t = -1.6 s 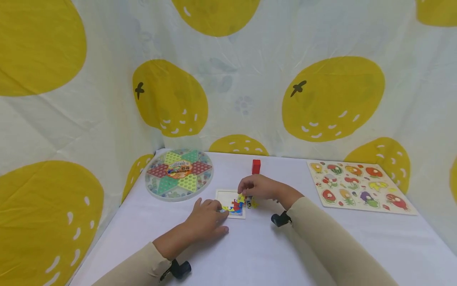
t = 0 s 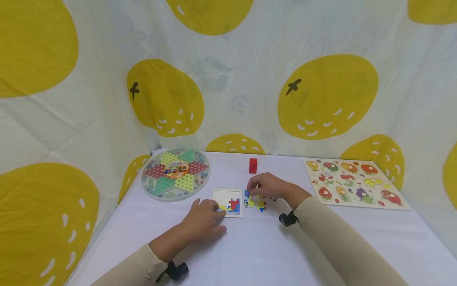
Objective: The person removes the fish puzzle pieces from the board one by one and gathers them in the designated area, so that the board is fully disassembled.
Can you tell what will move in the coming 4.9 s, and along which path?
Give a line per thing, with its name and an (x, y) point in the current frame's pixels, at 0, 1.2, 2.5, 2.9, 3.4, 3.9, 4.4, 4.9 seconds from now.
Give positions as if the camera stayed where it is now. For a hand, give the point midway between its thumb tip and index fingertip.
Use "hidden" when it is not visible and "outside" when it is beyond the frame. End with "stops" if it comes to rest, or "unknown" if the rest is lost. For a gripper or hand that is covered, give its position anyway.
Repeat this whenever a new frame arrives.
red fish-tail puzzle piece: (234, 203) (235, 203) (235, 202) (244, 201) (263, 204) (273, 206) stops
left hand: (230, 224) (240, 224) (239, 224) (239, 224) (239, 224) (238, 224) (238, 227) (235, 227)
right hand: (254, 194) (237, 204) (239, 199) (246, 198) (265, 201) (275, 205) (275, 205) (264, 202)

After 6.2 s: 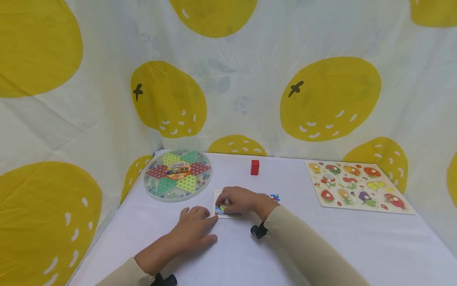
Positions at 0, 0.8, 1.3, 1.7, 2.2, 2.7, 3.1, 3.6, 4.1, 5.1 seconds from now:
blue corner puzzle piece: (220, 210) (220, 210) (221, 210) (220, 210) (220, 209) (225, 208) (245, 210) (250, 214) stops
right hand: (224, 211) (225, 213) (225, 213) (225, 212) (224, 210) (229, 206) (249, 210) (254, 216) (250, 205) (232, 212)

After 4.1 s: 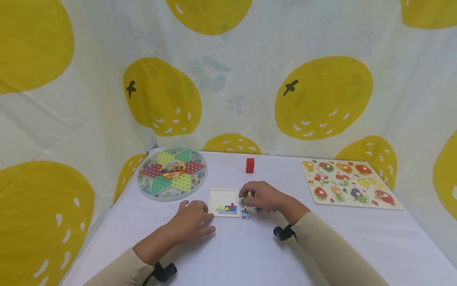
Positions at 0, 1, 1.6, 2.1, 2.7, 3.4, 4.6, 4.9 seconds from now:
yellow and blue edge puzzle piece: (224, 209) (224, 209) (224, 209) (224, 208) (226, 208) (252, 213) (260, 216) (260, 216)
left hand: (218, 225) (227, 228) (226, 230) (225, 230) (225, 230) (226, 230) (227, 228) (230, 228)
right hand: (246, 203) (228, 211) (228, 211) (228, 212) (228, 205) (254, 210) (254, 205) (242, 208)

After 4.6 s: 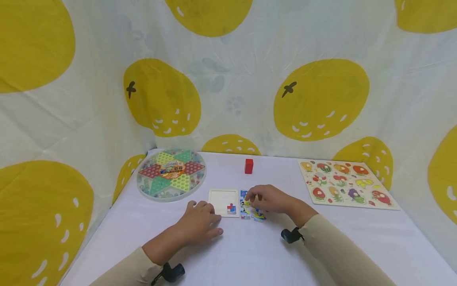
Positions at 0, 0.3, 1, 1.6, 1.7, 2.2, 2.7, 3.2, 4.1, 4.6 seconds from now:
red and blue corner puzzle piece: (231, 209) (231, 209) (232, 210) (232, 209) (232, 208) (234, 207) (250, 207) (268, 211) (273, 217) (273, 217)
right hand: (253, 205) (241, 208) (234, 211) (235, 212) (235, 211) (237, 207) (253, 208) (271, 213) (277, 215) (288, 202)

